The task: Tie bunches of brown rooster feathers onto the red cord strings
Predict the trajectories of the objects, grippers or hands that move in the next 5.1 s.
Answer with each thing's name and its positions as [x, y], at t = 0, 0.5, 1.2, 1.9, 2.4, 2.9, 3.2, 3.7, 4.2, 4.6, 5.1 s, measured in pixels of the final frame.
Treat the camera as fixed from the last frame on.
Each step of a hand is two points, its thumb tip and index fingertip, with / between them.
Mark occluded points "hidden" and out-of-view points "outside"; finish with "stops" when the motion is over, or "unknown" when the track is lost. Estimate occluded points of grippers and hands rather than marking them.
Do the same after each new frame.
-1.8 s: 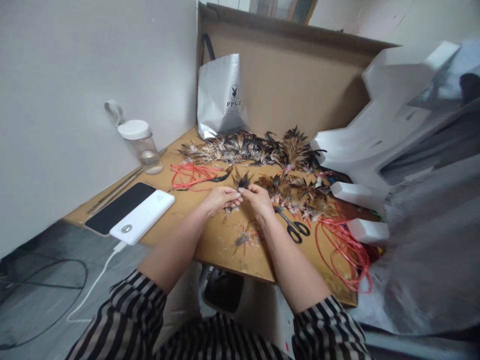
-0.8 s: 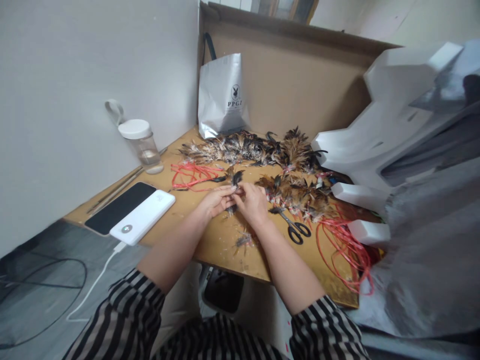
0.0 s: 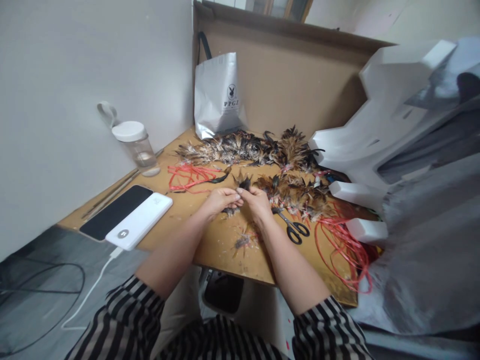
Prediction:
bunch of brown and black feathers: [243, 184] [230, 176] [225, 175] [224, 175] [225, 177] [231, 183] [229, 182] [234, 188] stops
thin brown feather: hidden hidden [234, 197] [234, 196] [238, 190] [242, 182] hidden hidden hidden hidden hidden
left hand: [241, 197]/[242, 199] [231, 185]/[231, 187] [227, 184]/[227, 184] [226, 184]/[226, 185] [226, 189]/[228, 188] [233, 198]/[235, 196] [227, 195]/[230, 194] [231, 199]/[233, 197] [235, 199]/[237, 200] stops
right hand: [239, 189]/[240, 195] [240, 194]/[240, 195] [239, 198]/[240, 205] [240, 203]/[238, 205] [242, 194]/[245, 192] [240, 192]/[243, 187] [240, 190]/[240, 187] [240, 192]/[243, 197] stops

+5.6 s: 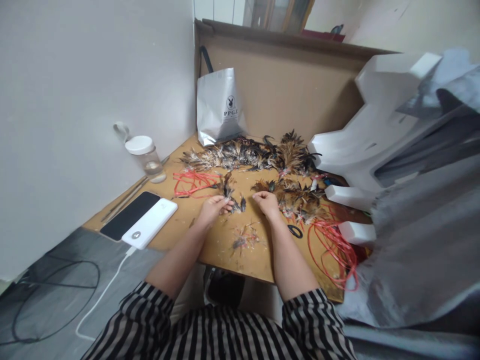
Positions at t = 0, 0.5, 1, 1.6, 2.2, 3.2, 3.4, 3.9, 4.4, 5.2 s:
small dark feather: [243, 204] [243, 203] [244, 190] [238, 194] hidden hidden hidden hidden hidden hidden
small dark feather: hidden hidden hidden hidden hidden [235, 203] [237, 200] [243, 189] [239, 191] [238, 192]
right hand: [252, 195]/[253, 197] [247, 210]/[247, 211] [246, 197]/[247, 199] [234, 203]/[238, 203] [234, 202]/[236, 202] [242, 208]/[242, 208] [244, 206]/[243, 208] [240, 200]/[243, 200] [237, 199]/[242, 203] [234, 201]/[237, 203]

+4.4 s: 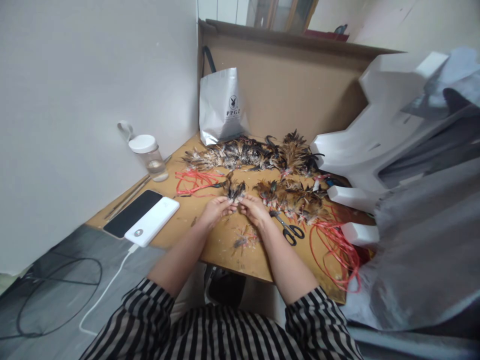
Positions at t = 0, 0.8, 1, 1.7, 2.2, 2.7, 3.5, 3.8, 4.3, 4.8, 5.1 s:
left hand: [234, 202]/[234, 202] [231, 200]/[231, 201] [233, 202]/[233, 202] [234, 202]/[234, 204] [235, 200]/[234, 202] [236, 201]/[236, 203] [238, 206]/[238, 208] [240, 210]/[239, 216] [239, 212]/[237, 216] [240, 210]/[241, 212] [240, 211]/[239, 216]

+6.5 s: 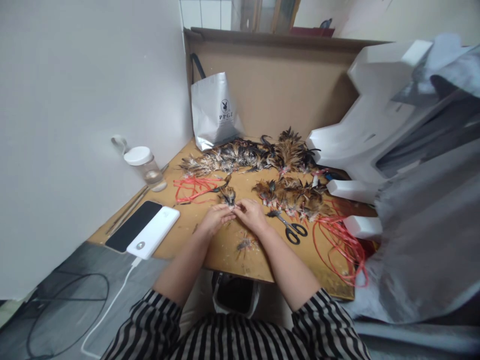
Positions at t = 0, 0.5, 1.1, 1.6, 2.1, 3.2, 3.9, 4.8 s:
bunch of brown and black feathers: [229, 196] [234, 198] [238, 196] [237, 198] [239, 197] [233, 196] [219, 189] [229, 194]
small dark feather: hidden hidden hidden hidden hidden hidden [231, 208] [243, 198]
left hand: [233, 209]/[236, 208] [238, 213]/[240, 215] [239, 212]/[240, 214] [239, 213]/[238, 217] [238, 215]/[239, 215] [235, 209]/[234, 212] [224, 200]/[225, 199] [232, 206]/[234, 207]

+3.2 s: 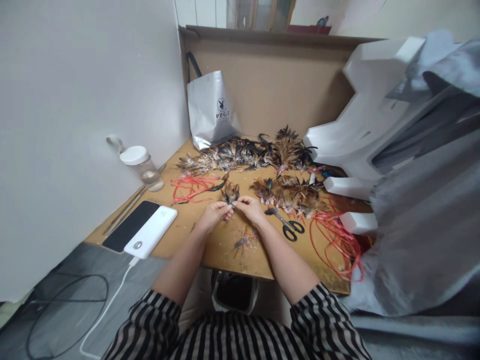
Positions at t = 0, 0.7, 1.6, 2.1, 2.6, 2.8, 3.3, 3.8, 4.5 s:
bunch of brown and black feathers: [230, 194] [216, 188] [226, 192] [231, 195] [229, 193] [231, 194] [231, 195] [232, 194] [221, 188]
small dark feather: hidden [229, 207] [240, 196] hidden hidden hidden hidden hidden hidden
left hand: [232, 207]/[232, 211] [221, 199]/[222, 197] [229, 205]/[231, 205] [233, 207]/[233, 209] [230, 204]/[230, 207] [232, 206]/[233, 208] [233, 207]/[233, 210] [233, 207]/[233, 210] [227, 201]/[227, 204]

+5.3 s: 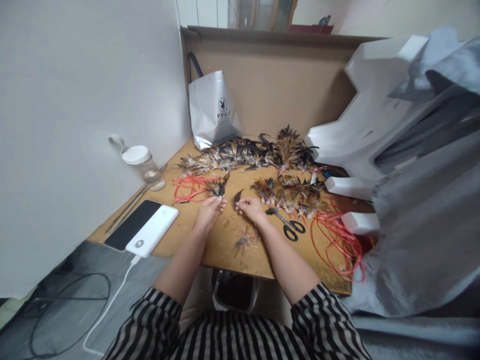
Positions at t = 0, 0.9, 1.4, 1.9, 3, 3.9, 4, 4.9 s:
bunch of brown and black feathers: [218, 187] [230, 194] [234, 193] [231, 192] [218, 187] [205, 191] [204, 191] [209, 190]
tuft of mottled feathers: hidden hidden hidden hidden [204, 164] [204, 164] [204, 162] [207, 153]
left hand: [223, 198]/[224, 199] [233, 206]/[234, 207] [234, 206]/[234, 209] [234, 206]/[234, 209] [223, 199]/[227, 199] [207, 202]/[210, 208] [206, 203]/[210, 208] [211, 203]/[214, 203]
right hand: [236, 204]/[238, 207] [235, 201]/[236, 203] [234, 202]/[233, 204] [232, 203]/[233, 207] [232, 204]/[232, 196] [194, 170]/[196, 169] [196, 171]/[197, 171] [208, 162]/[208, 163]

